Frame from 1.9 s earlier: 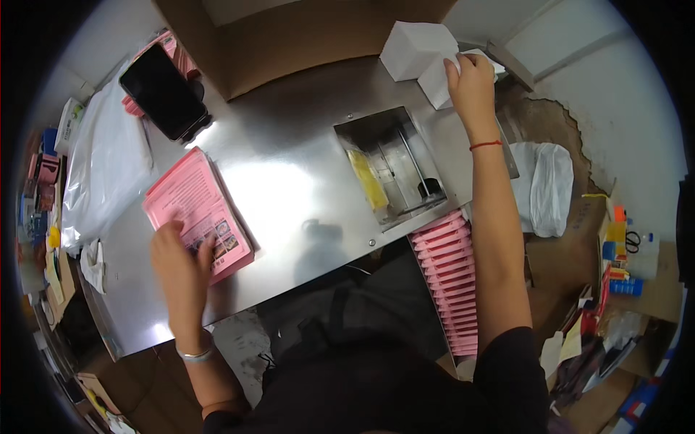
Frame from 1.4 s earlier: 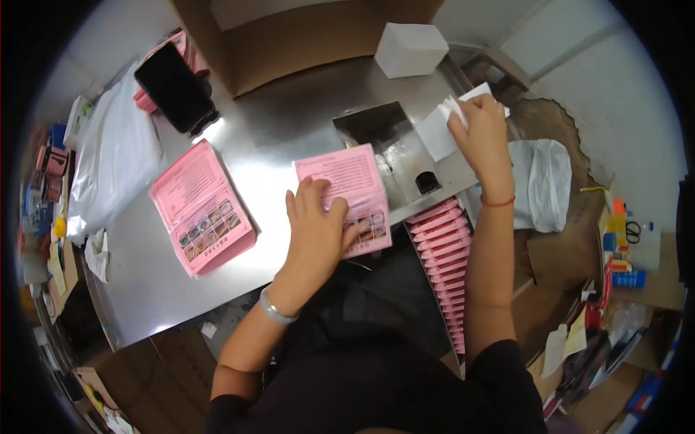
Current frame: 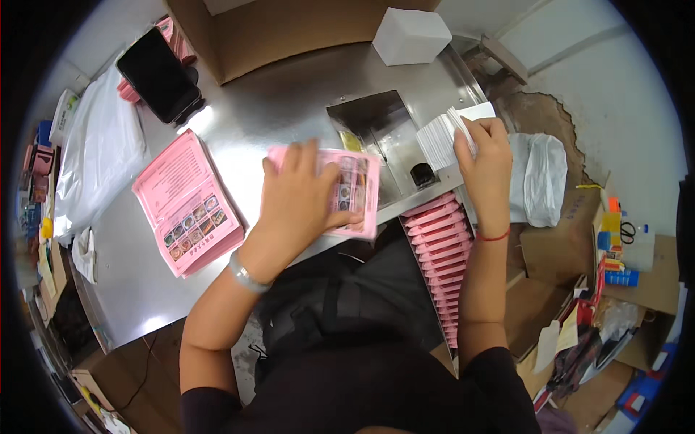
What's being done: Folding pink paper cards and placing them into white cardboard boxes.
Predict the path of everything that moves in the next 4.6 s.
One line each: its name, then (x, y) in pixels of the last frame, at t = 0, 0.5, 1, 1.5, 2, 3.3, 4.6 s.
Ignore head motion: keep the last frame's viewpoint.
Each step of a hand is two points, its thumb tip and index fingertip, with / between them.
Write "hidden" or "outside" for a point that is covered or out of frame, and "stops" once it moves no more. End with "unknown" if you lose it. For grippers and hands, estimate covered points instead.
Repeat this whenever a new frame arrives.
pink printed tissue sleeve: (324, 191) (332, 191) (336, 193) (376, 157) (376, 157) hidden hidden
pink printed tissue sleeve: (187, 203) (187, 203) (187, 203) (187, 203) (189, 190) (333, 188) (411, 176)
pink printed tissue sleeve: hidden hidden hidden hidden hidden (187, 201) (329, 184)
folded white tissues: (462, 130) (463, 129) (342, 231) hidden hidden hidden hidden
left hand: (352, 214)/(334, 175) (314, 214)/(313, 175) (313, 228)/(319, 197) (261, 240)/(259, 199) (194, 212)/(175, 203) (332, 223)/(311, 186) (316, 227)/(313, 192)
right hand: (462, 129)/(465, 115) (465, 137)/(465, 122) (359, 245)/(344, 225) (407, 146)/(409, 130) (461, 143)/(466, 127) (463, 147)/(465, 122) (355, 240)/(343, 213)

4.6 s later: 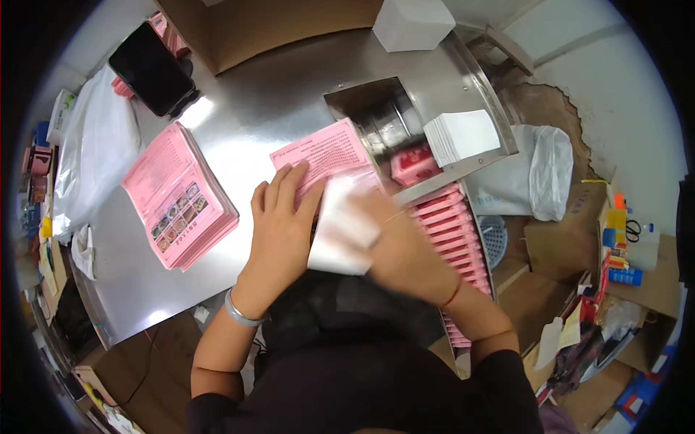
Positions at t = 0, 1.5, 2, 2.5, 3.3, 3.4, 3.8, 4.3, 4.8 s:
pink printed tissue sleeve: (328, 174) (382, 151) (382, 151) hidden hidden hidden hidden hidden hidden
pink printed tissue sleeve: (176, 195) (176, 195) (186, 183) (341, 174) (340, 178) (346, 191) (367, 135) (408, 139) hidden
pink printed tissue sleeve: hidden hidden hidden (181, 187) (181, 187) (181, 187) (181, 187) (290, 168) (330, 166)
folded white tissues: hidden hidden (455, 145) (340, 230) hidden hidden hidden hidden hidden
folded white tissues: hidden hidden hidden hidden (466, 142) (412, 171) hidden hidden hidden
folded white tissues: hidden hidden hidden hidden hidden hidden hidden (446, 149) (327, 183)
left hand: (315, 218)/(312, 182) (241, 224)/(201, 165) (182, 197)/(167, 192) (317, 221)/(316, 187) (339, 216)/(324, 180) (331, 227)/(336, 187) (382, 251)/(395, 199) (287, 202)/(271, 185) (318, 224)/(310, 203)
right hand: (355, 232)/(342, 204) (418, 148)/(424, 133) (458, 151)/(461, 135) (347, 244)/(326, 225) (467, 159)/(465, 131) (413, 186)/(410, 156) (371, 155)/(369, 136) (450, 154)/(448, 134) (336, 187)/(321, 171)

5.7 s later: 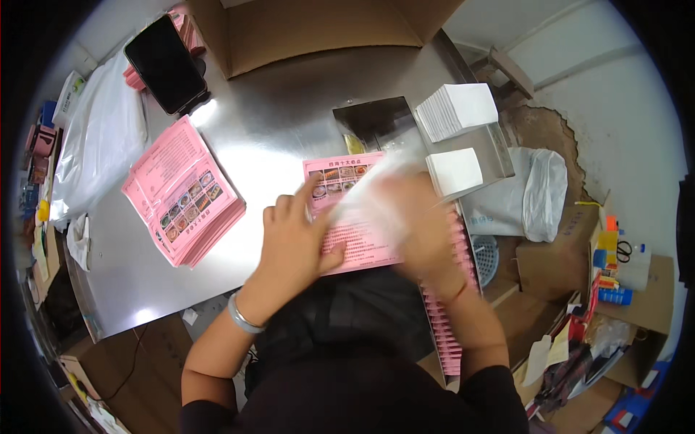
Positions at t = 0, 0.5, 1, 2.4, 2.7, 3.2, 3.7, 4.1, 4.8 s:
pink printed tissue sleeve: (350, 212) (383, 164) (383, 164) hidden hidden hidden hidden hidden hidden
pink printed tissue sleeve: (180, 190) (180, 190) (184, 182) (318, 193) (329, 191) (358, 158) (410, 159) (410, 159) hidden
pink printed tissue sleeve: hidden hidden hidden (184, 191) (184, 191) (184, 191) (262, 172) (333, 186) (325, 188)
stack of white tissues: (454, 173) (454, 173) (500, 113) hidden hidden hidden hidden hidden hidden
left hand: (331, 242)/(334, 206) (294, 228)/(282, 159) (198, 248)/(189, 204) (332, 224)/(319, 171) (336, 240)/(323, 197) (372, 251)/(393, 216) (267, 202)/(253, 192) (304, 231)/(305, 202) (335, 232)/(314, 192)
right hand: (386, 217)/(375, 191) (398, 165)/(406, 158) (473, 115)/(493, 99) (467, 161)/(472, 145) (480, 169)/(484, 146) (368, 170)/(370, 159) (462, 158)/(469, 143) (350, 247)/(341, 224) (468, 168)/(474, 147)

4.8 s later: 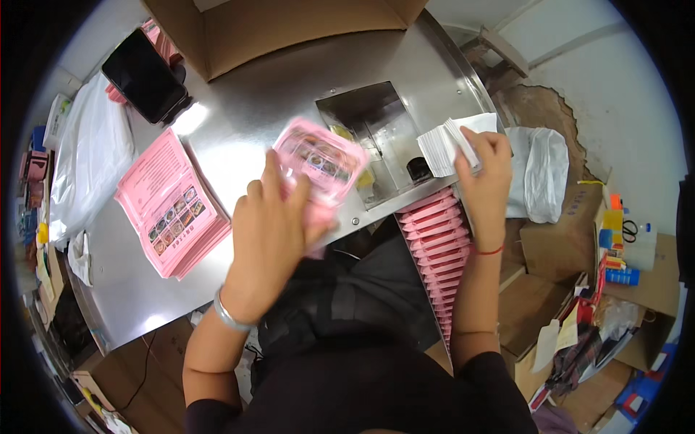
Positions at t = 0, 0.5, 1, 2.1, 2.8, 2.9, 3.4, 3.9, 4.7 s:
pink printed tissue sleeve: (313, 182) (337, 153) (403, 143) hidden hidden hidden hidden hidden hidden
pink printed tissue sleeve: (169, 203) (169, 203) (197, 186) (319, 186) (314, 179) (321, 191) (348, 139) (399, 140) hidden
pink printed tissue sleeve: hidden hidden hidden (165, 207) (165, 207) (165, 207) (165, 207) (262, 180) (303, 188)
left hand: (326, 226)/(302, 187) (355, 234)/(378, 190) (199, 197)/(189, 199) (291, 221)/(292, 193) (331, 213)/(310, 174) (331, 239)/(316, 206) (349, 245)/(364, 202) (284, 217)/(261, 197) (304, 227)/(302, 203)
right hand: (461, 150)/(465, 128) (344, 171)/(346, 157) (450, 148)/(459, 131) (333, 223)/(314, 203) (451, 157)/(455, 136) (460, 159)/(461, 134) (358, 157)/(363, 156) (441, 148)/(446, 132) (396, 168)/(390, 147)

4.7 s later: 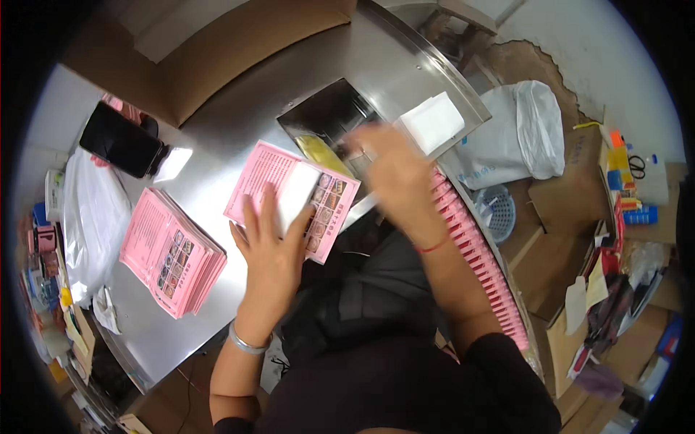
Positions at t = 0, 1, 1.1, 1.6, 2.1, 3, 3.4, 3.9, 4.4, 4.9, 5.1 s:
pink printed tissue sleeve: (293, 201) (309, 150) (331, 149) (375, 138) hidden hidden hidden hidden hidden hidden hidden
pink printed tissue sleeve: (166, 253) (166, 253) (166, 253) (282, 199) (291, 200) (318, 208) (304, 181) (359, 144) (359, 144) hidden hidden
left hand: (301, 238)/(294, 215) (345, 255)/(352, 206) (274, 245)/(248, 215) (295, 229)/(276, 215) (285, 246)/(270, 214) (316, 248)/(304, 213) (320, 239)/(348, 194) (280, 239)/(264, 222) (407, 259)/(409, 207) (415, 285)/(427, 269) (415, 324)/(421, 319)
right hand: (373, 162)/(361, 143) (327, 162)/(325, 157) (340, 151)/(338, 144) (415, 139)/(417, 121) (311, 250)/(290, 235) (444, 118)/(445, 96) (309, 206)/(304, 191) (375, 241)/(366, 237) (449, 192)/(453, 190) (423, 301)/(423, 287) (463, 278)/(466, 270)

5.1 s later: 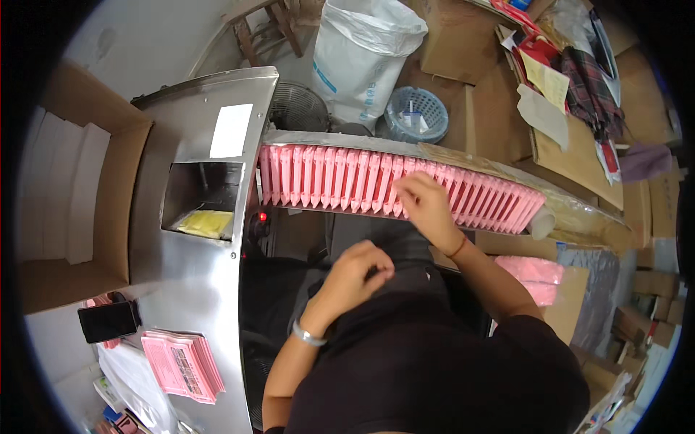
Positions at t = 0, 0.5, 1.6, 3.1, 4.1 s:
long block of white tissues: (87, 193) (87, 193) (87, 193) (96, 197) (233, 107)
left hand: (386, 272)/(387, 263) (468, 429)/(509, 406) (113, 217)/(98, 241) (100, 228)/(79, 251) (195, 163)/(164, 139)
right hand: (395, 196)/(393, 187) (413, 174)/(416, 172) (118, 162)/(111, 156) (109, 154)/(95, 130) (326, 123)/(331, 83)

